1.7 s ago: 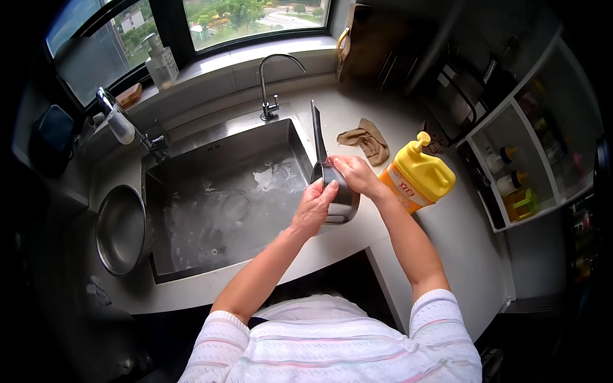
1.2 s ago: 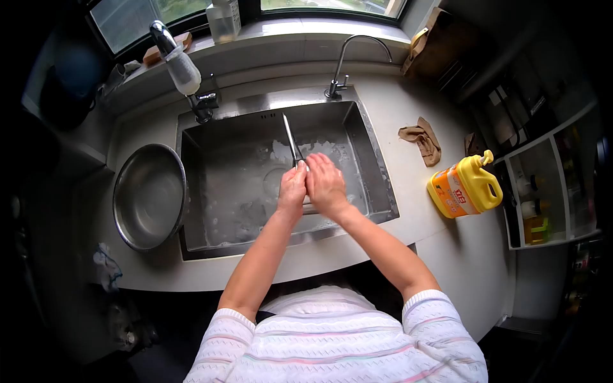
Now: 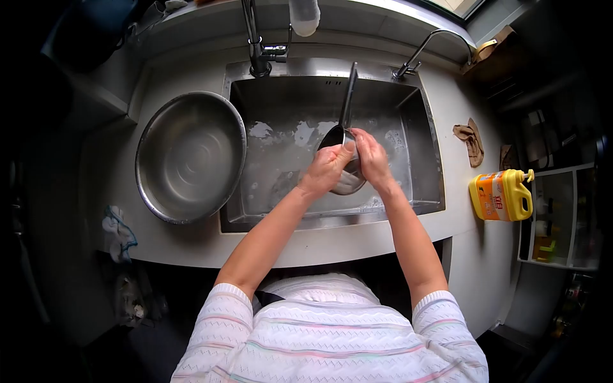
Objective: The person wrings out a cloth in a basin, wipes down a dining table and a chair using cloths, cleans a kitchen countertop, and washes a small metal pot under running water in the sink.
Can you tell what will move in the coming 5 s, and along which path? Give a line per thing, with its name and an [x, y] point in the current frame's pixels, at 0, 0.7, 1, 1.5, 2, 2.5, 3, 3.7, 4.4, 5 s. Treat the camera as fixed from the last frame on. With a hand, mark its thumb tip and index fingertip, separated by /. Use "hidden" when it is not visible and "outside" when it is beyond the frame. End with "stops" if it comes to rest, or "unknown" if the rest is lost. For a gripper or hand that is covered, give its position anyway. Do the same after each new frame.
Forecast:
small steel saucepan with long handle: [342, 163] [320, 136] [317, 148] [327, 159] [342, 170] [355, 152] [358, 157] [369, 179] [344, 178] [350, 161]
gray dishcloth: hidden hidden [342, 173] [339, 140] [348, 152] [362, 142] [373, 149] [409, 142] [384, 163] [379, 148]
left hand: [350, 145]/[353, 161] [313, 132]/[319, 139] [308, 136]/[318, 143] [336, 142]/[339, 159] [346, 153]/[344, 167] [347, 139]/[352, 148] [343, 131]/[352, 138] [371, 161]/[368, 174] [357, 142]/[342, 157] [317, 131]/[330, 138]
right hand: [358, 136]/[352, 134] [300, 204]/[299, 198] [340, 172]/[343, 170] [343, 139]/[340, 138] [351, 143]/[345, 148] [361, 152]/[361, 147] [377, 141]/[368, 137] [408, 130]/[402, 132] [387, 147]/[392, 155] [378, 144]/[366, 144]

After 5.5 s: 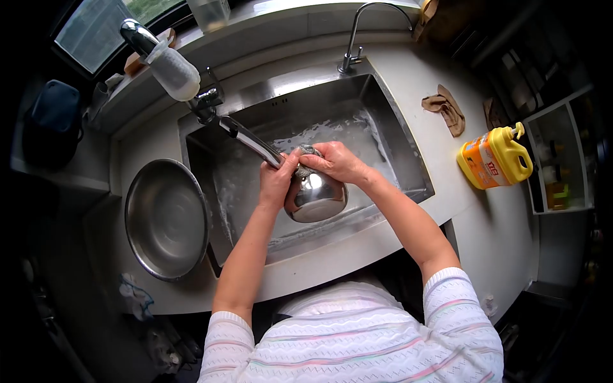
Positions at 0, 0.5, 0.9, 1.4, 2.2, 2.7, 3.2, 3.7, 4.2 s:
small steel saucepan with long handle: [315, 191] [315, 155] [310, 166] [304, 169] [290, 165] [293, 166] [292, 171] [304, 156] [291, 152]
gray dishcloth: [308, 153] [305, 150] [303, 148] [319, 141] [302, 150] [342, 166] [327, 179] [308, 197] [325, 147]
left hand: [294, 150]/[293, 169] [267, 138]/[274, 140] [290, 145]/[293, 154] [283, 155]/[283, 161] [272, 144]/[277, 153] [263, 151]/[271, 156] [273, 151]/[281, 160] [260, 137]/[267, 145] [261, 149]/[263, 149]
right hand: [304, 155]/[309, 162] [344, 142]/[328, 142] [313, 151]/[320, 143] [315, 150]/[314, 151] [304, 157]/[298, 149] [339, 154]/[339, 158] [288, 159]/[285, 150] [305, 168]/[296, 168] [324, 149]/[321, 151]

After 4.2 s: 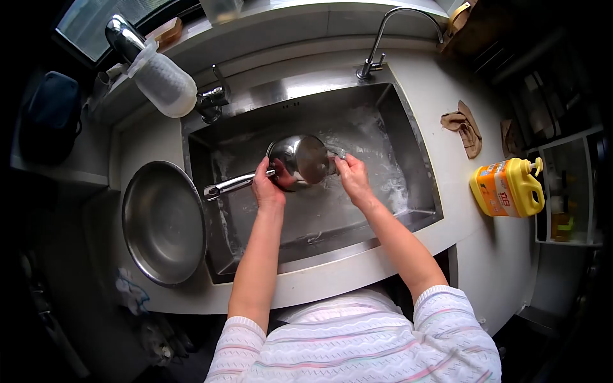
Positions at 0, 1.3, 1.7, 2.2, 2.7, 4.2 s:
small steel saucepan with long handle: [299, 163] [306, 208] [300, 200] [294, 201] [306, 206] [286, 221]
gray dishcloth: [335, 160] [305, 214] [303, 217] [360, 165] [310, 180] hidden
left hand: [267, 157]/[269, 157] [291, 195]/[293, 180] [283, 192]/[284, 174] [274, 201]/[275, 178] [284, 203]/[287, 181] [274, 200]/[287, 190]
right hand: [335, 162]/[331, 162] [318, 232]/[311, 227] [314, 234]/[309, 229] [381, 161]/[372, 156] [309, 179]/[316, 181] [314, 194]/[315, 183]

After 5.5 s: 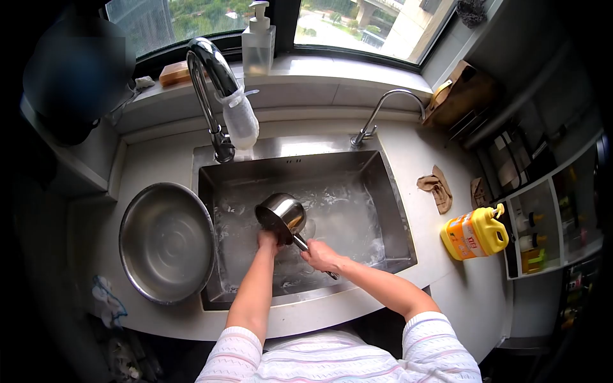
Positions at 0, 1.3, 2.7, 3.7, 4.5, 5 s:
small steel saucepan with long handle: [282, 216] [288, 205] [328, 194] [318, 232] [302, 213] [255, 203]
left hand: [284, 223]/[281, 222] [293, 242]/[295, 234] [275, 249]/[274, 235] [318, 277]/[313, 272] [305, 254]/[303, 252] [258, 244]/[271, 244]
right hand: [303, 253]/[310, 253] [317, 247]/[323, 243] [330, 248]/[337, 252] [327, 250]/[313, 238] [376, 248]/[369, 240] [291, 159]/[283, 149]

